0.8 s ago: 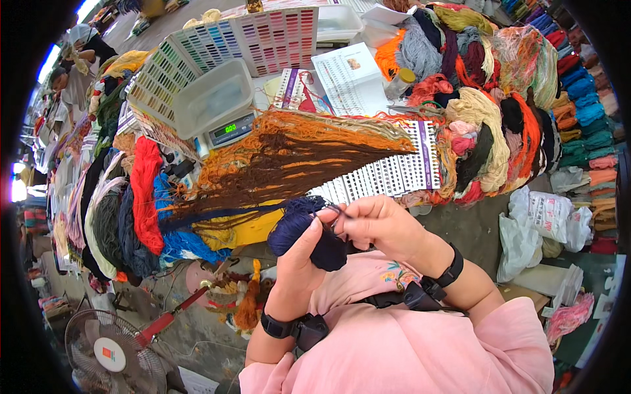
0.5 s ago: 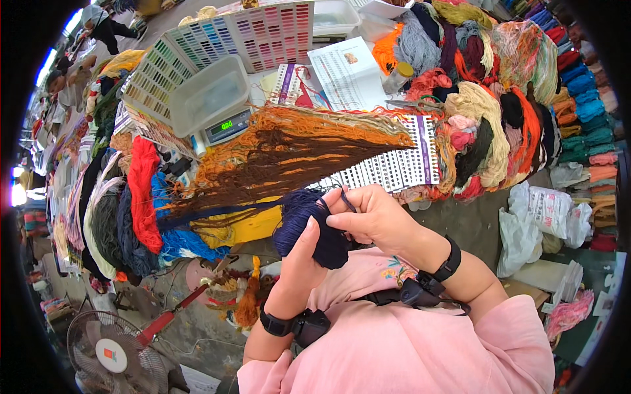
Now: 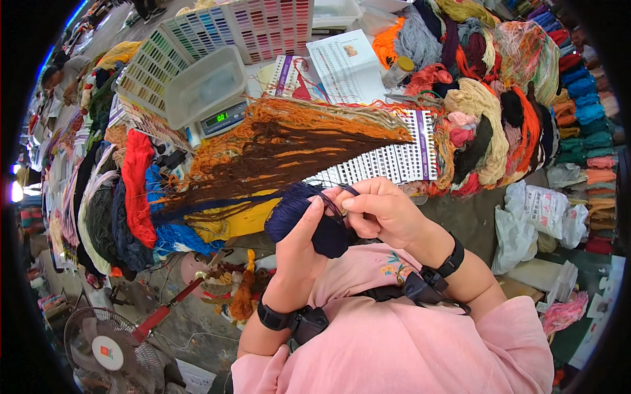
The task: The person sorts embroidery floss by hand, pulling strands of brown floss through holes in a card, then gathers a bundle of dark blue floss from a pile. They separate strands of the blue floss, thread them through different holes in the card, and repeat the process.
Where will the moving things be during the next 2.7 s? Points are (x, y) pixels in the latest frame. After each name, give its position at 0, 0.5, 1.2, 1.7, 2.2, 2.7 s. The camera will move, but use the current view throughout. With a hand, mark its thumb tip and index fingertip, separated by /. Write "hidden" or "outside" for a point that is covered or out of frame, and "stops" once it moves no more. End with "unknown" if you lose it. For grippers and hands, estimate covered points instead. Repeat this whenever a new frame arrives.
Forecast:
dark blue floss bundle: (306, 219) (305, 209) (294, 225) (227, 282) (229, 293) (245, 247)
thin length of dark blue floss strands: (338, 198) (344, 192) (372, 163) (413, 142) (453, 85) (449, 117)
left hand: (316, 201)/(334, 188) (313, 199)/(331, 205) (289, 236)/(292, 254) (203, 298)/(208, 304) (199, 293)/(204, 289) (209, 242)/(220, 224)
right hand: (348, 204)/(338, 210) (349, 206)/(357, 209) (405, 141)/(396, 145) (483, 72)/(487, 78) (501, 44)/(498, 44) (482, 76)/(476, 75)

